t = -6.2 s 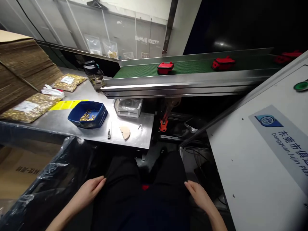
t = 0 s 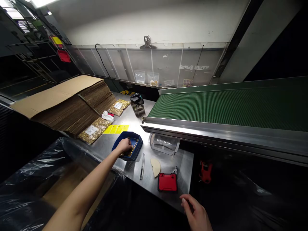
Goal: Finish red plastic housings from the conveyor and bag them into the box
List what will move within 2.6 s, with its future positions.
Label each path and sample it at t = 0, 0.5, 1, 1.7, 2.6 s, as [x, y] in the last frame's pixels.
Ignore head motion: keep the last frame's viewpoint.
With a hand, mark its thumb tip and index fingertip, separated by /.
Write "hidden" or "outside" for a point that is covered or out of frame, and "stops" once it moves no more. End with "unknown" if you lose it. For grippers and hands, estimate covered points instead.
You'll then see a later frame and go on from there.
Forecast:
small brass inserts: hidden hidden hidden [154, 170] [208, 194]
left hand: [133, 146]/[131, 144] [134, 142]/[131, 141] [136, 144]/[134, 143] [154, 166]/[152, 167] [203, 197]/[208, 194]
right hand: [183, 200]/[180, 201] [188, 206]/[184, 206] [184, 198]/[181, 199] [157, 176]/[157, 168] [208, 196]/[208, 195]

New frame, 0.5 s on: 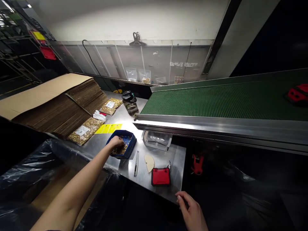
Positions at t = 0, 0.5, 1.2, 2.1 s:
small brass inserts: hidden hidden [145, 165] [194, 182]
left hand: [127, 140]/[124, 140] [129, 142]/[128, 142] [145, 161]/[144, 163] [189, 185]/[192, 181]
right hand: [179, 197]/[175, 198] [176, 190]/[172, 191] [147, 170]/[147, 162] [194, 184]/[194, 183]

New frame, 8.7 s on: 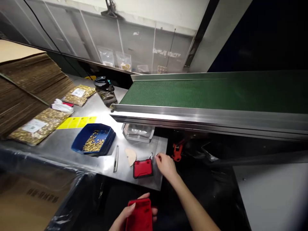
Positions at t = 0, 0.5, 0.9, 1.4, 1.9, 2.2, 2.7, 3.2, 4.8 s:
red plastic housing with black trim: [143, 168] [143, 168] [145, 175] [147, 176] [146, 180] [129, 205] outside outside outside
red plastic housing with black trim: hidden [128, 219] [105, 184] [65, 140] [68, 142] stops
small metal clippers: [152, 156] [152, 152] [153, 154] [153, 154] [153, 154] [153, 154] [155, 154] [163, 197] [177, 198]
right hand: [157, 159]/[158, 162] [150, 157]/[153, 154] [148, 184]/[146, 164] [151, 184]/[151, 166] [149, 190]/[150, 164] [125, 229]/[131, 175] [154, 155]/[155, 155] [155, 200]/[157, 206] [175, 203]/[170, 196]

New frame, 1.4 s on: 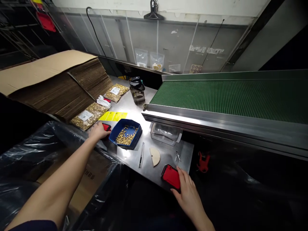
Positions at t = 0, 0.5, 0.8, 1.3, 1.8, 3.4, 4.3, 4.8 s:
red plastic housing with black trim: [172, 177] [171, 180] [159, 202] [157, 230] outside outside outside outside
small metal clippers: [178, 156] [178, 156] [178, 156] [180, 156] [196, 208] [211, 213] outside [225, 200]
left hand: [115, 131]/[101, 124] [112, 130]/[106, 121] outside/[165, 181] [146, 212]/[166, 201] outside outside outside outside
right hand: [176, 186]/[176, 167] [174, 192]/[177, 166] [157, 226]/[160, 172] [180, 157]/[181, 157] [187, 208]/[189, 215] [209, 218]/[200, 207] outside/[184, 230] [216, 209]/[217, 199]

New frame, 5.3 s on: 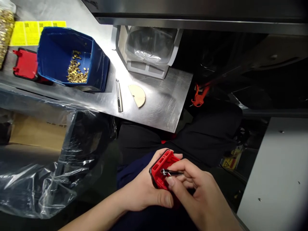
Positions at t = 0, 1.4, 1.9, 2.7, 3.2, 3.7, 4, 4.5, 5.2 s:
red plastic housing with black trim: [165, 173] [167, 175] [172, 179] [163, 181] [166, 172] [166, 167] [164, 164] [155, 139] [146, 154]
small metal clippers: [167, 173] [165, 172] [186, 147] [190, 145] [201, 161] [189, 190] [189, 166] [176, 153] [168, 167]
left hand: [177, 209]/[179, 157] [176, 203]/[180, 156] [170, 193]/[178, 158] [152, 185]/[172, 154] [171, 180]/[168, 143] [157, 150]/[164, 140] [153, 139]/[163, 136] [138, 136]/[153, 129] [137, 135]/[144, 132]
right hand: [168, 180]/[165, 176] [170, 176]/[164, 175] [190, 152]/[187, 147] [177, 143]/[181, 147] [189, 159]/[185, 162] [174, 186]/[170, 186] [173, 164]/[177, 179] [159, 153]/[156, 156] [153, 171]/[157, 176]

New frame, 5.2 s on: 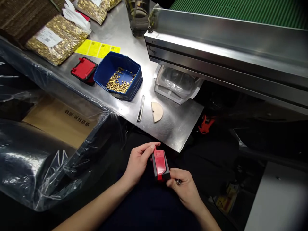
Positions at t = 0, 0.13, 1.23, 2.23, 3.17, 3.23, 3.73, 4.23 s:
red plastic housing with black trim: [160, 164] [161, 167] [166, 168] [165, 168] [170, 173] [173, 174] [149, 170] [142, 172]
small metal clippers: [179, 182] [179, 181] [181, 174] [183, 165] [188, 161] [188, 161] [175, 147] [177, 125]
left hand: [156, 144]/[160, 144] [156, 144]/[160, 144] [162, 152]/[171, 155] [162, 149]/[171, 145] [168, 203]/[163, 144] [167, 204]/[163, 144] [141, 155]/[149, 155] [138, 153]/[149, 150]
right hand: [167, 181]/[165, 189] [166, 180]/[165, 189] [169, 168]/[169, 181] [171, 160]/[169, 170] unknown

